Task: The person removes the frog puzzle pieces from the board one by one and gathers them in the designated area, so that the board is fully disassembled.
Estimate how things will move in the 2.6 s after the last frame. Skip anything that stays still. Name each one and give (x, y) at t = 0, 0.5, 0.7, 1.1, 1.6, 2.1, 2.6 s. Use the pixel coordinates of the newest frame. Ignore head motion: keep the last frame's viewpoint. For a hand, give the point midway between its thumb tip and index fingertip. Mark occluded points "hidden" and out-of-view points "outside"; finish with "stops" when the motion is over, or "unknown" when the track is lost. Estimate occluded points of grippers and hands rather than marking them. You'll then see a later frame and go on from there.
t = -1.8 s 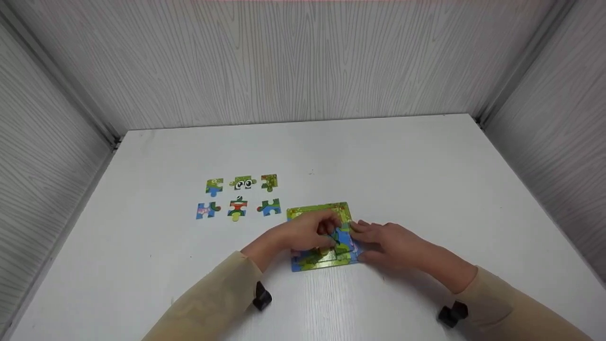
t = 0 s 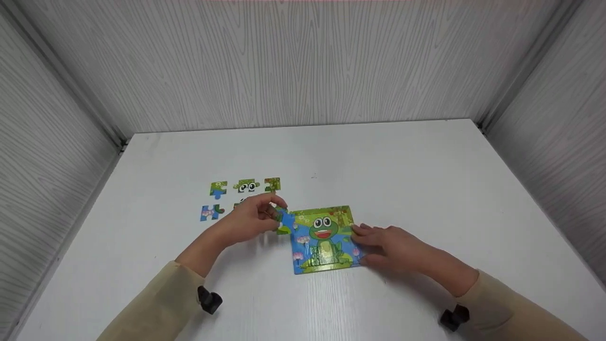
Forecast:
blue and green corner puzzle piece with frog foot: (285, 223) (273, 232) (273, 234) stops
left hand: (280, 213) (265, 223) stops

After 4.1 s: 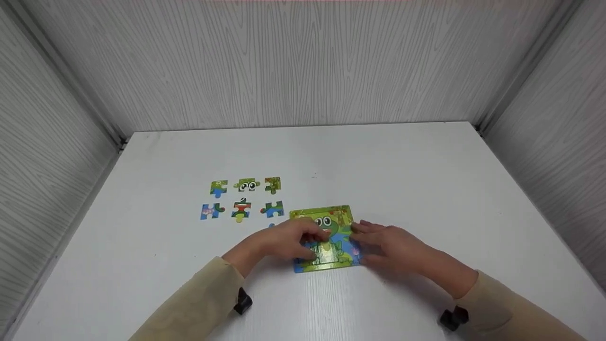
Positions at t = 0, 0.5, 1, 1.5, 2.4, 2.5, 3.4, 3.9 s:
green frog belly puzzle piece: (327, 254) (327, 254) (325, 254) (326, 253) (329, 250) (330, 250) (328, 247) (317, 232)
left hand: (320, 243) (315, 247) (316, 249) (316, 248) (319, 239) (319, 240) (318, 235) (305, 224)
right hand: (351, 244) (341, 252) stops

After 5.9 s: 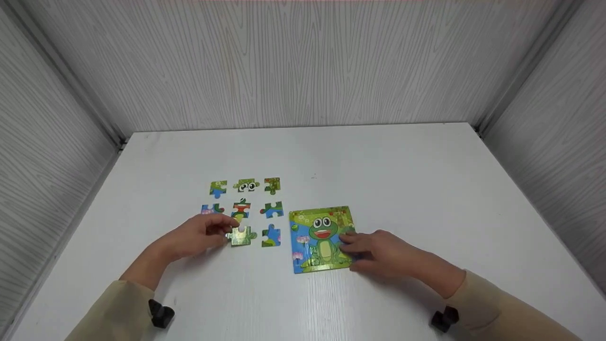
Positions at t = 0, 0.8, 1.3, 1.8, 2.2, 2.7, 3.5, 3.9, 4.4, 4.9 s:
blue and green corner puzzle piece with pink flower: (305, 256) (305, 256) (305, 256) (305, 256) (305, 255) (305, 254) (306, 253) (307, 252) (308, 250) (305, 243)
left hand: (230, 230) (242, 218) (297, 230) (307, 249) (307, 249) (307, 251) (309, 248) (310, 251) (311, 245) (308, 238)

